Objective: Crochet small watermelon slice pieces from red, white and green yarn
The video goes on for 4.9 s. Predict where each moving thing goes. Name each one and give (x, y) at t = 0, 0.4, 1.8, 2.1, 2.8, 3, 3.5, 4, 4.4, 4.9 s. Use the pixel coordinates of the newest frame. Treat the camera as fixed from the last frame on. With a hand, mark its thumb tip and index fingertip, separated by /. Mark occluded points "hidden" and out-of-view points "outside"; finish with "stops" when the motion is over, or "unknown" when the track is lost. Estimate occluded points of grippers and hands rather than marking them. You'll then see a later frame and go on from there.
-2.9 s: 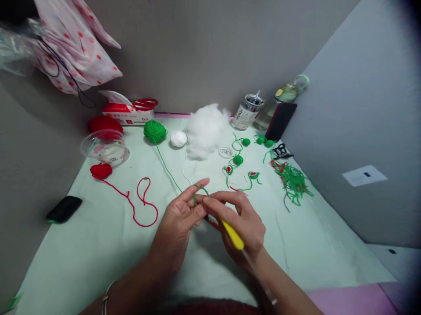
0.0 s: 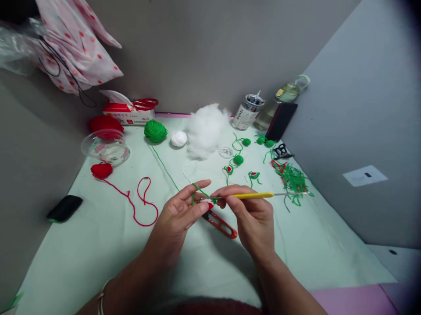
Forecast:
yellow-handled crochet hook: (258, 195) (264, 217) (255, 186) (254, 229) (233, 237) (263, 192) (259, 191) (226, 250) (252, 208) (251, 195)
right hand: (226, 195)/(219, 196) (226, 208)/(214, 203) (236, 188)/(224, 194) (219, 212)/(206, 208) (217, 206)/(206, 200) (234, 192)/(225, 192) (232, 193)/(221, 197) (212, 214)/(199, 209) (220, 198)/(211, 199) (226, 193)/(216, 196)

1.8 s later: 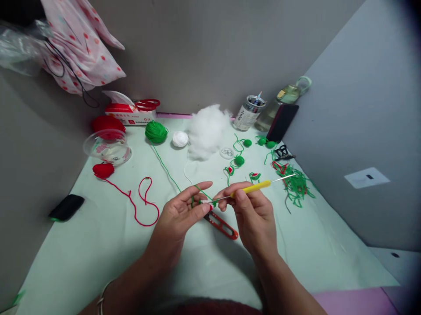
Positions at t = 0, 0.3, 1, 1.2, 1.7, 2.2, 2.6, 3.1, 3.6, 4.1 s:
yellow-handled crochet hook: (257, 187) (256, 230) (235, 238) (265, 193) (261, 191) (227, 251) (254, 209) (253, 196) (260, 197) (270, 209)
right hand: (237, 189)/(226, 195) (220, 212)/(208, 208) (219, 207)/(208, 200) (235, 193)/(226, 193) (234, 194)/(222, 197) (213, 215)/(201, 209) (222, 198)/(212, 200) (228, 194)/(218, 196) (231, 196)/(219, 197) (234, 201)/(221, 198)

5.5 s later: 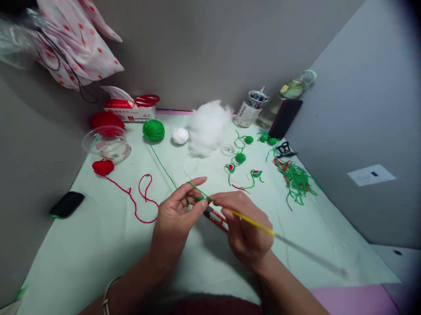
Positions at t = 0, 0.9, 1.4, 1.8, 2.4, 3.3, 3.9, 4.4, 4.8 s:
yellow-handled crochet hook: (258, 225) (267, 197) (261, 190) (257, 184) (262, 189) (253, 183) (259, 189) (258, 205) (267, 224)
crocheted watermelon piece: (203, 200) (204, 197) (228, 232) (217, 206) (209, 207) (207, 208) stops
left hand: (209, 199)/(205, 181) (205, 192)/(207, 183) (236, 223)/(232, 186) (216, 202)/(214, 184) (209, 201)/(208, 185) (210, 202)/(210, 182) (207, 200)/(205, 181) (206, 201)/(200, 181) (207, 196)/(207, 181)
right hand: (223, 207)/(209, 204) (233, 192)/(224, 191) (243, 196)/(233, 203) (236, 188)/(226, 192) (234, 192)/(223, 196) (232, 187)/(223, 192) (233, 192)/(222, 195) (227, 199)/(215, 198) (227, 208)/(216, 203)

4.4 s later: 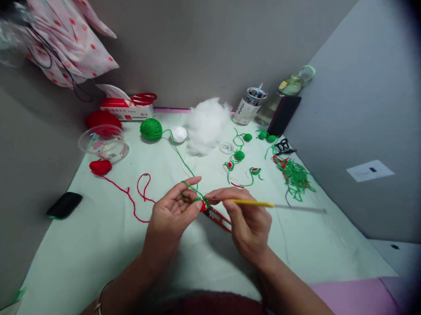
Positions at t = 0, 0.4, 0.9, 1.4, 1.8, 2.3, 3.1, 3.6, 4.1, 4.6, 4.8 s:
yellow-handled crochet hook: (257, 203) (265, 222) (233, 234) (254, 183) (261, 185) (267, 212) (256, 228) (245, 229) (258, 196) (254, 183) (247, 180)
left hand: (204, 199)/(199, 180) (205, 195)/(206, 180) (209, 195)/(209, 181) (211, 197)/(209, 181) (207, 196)/(208, 183) (209, 201)/(201, 180) (203, 197)/(197, 179) (208, 198)/(203, 179) (205, 199)/(203, 179) (208, 203)/(211, 180) (211, 207)/(208, 179)
right hand: (225, 197)/(214, 196) (226, 206)/(214, 202) (215, 206)/(202, 200) (231, 185)/(220, 189) (234, 189)/(222, 195) (231, 204)/(217, 205) (218, 209)/(205, 207) (213, 207)/(201, 204) (229, 196)/(218, 198) (235, 186)/(226, 192) (233, 183)/(225, 191)

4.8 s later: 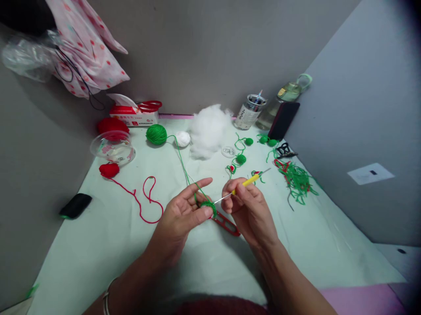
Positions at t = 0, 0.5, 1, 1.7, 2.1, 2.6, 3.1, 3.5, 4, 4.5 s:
yellow-handled crochet hook: (249, 181) (250, 184) (264, 190) (259, 187) (245, 202) (250, 187) (260, 224) (251, 237) (263, 198) (254, 195)
left hand: (215, 206)/(211, 181) (214, 203)/(209, 180) (212, 201)/(208, 184) (214, 204)/(208, 182) (214, 205)/(197, 171) (209, 199)/(196, 170) (206, 203)/(196, 175) (209, 198)/(197, 173) (206, 198)/(197, 173) (213, 199)/(206, 175)
right hand: (236, 184)/(228, 192) (234, 185)/(226, 190) (241, 191)/(231, 195) (237, 190)/(228, 196) (216, 204)/(211, 203) (231, 188)/(223, 193) (224, 212)/(210, 213) (219, 212)/(208, 205) (236, 196)/(225, 197) (227, 195)/(219, 195)

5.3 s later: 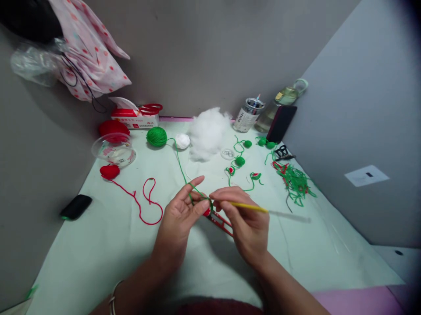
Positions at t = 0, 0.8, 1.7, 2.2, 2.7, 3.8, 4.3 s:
yellow-handled crochet hook: (252, 207) (233, 236) (259, 188) (251, 214) (251, 197) (94, 193) (94, 240)
crocheted watermelon piece: (209, 209) (210, 213) (203, 212) (210, 213) (206, 219) (70, 251) outside
red thread snips: (222, 224) (222, 224) (222, 224) (222, 224) (222, 224) (218, 203) (147, 225)
left hand: (210, 197)/(202, 177) (213, 198)/(207, 178) (212, 198)/(205, 178) (216, 198)/(205, 174) (218, 202)/(213, 181) (86, 214)/(62, 221) (68, 269)/(26, 304)
right hand: (219, 203)/(210, 201) (220, 205)/(209, 200) (235, 190)/(226, 194) (224, 200)/(213, 197) (225, 193)/(214, 196) (230, 208)/(223, 210) (145, 229)/(158, 213)

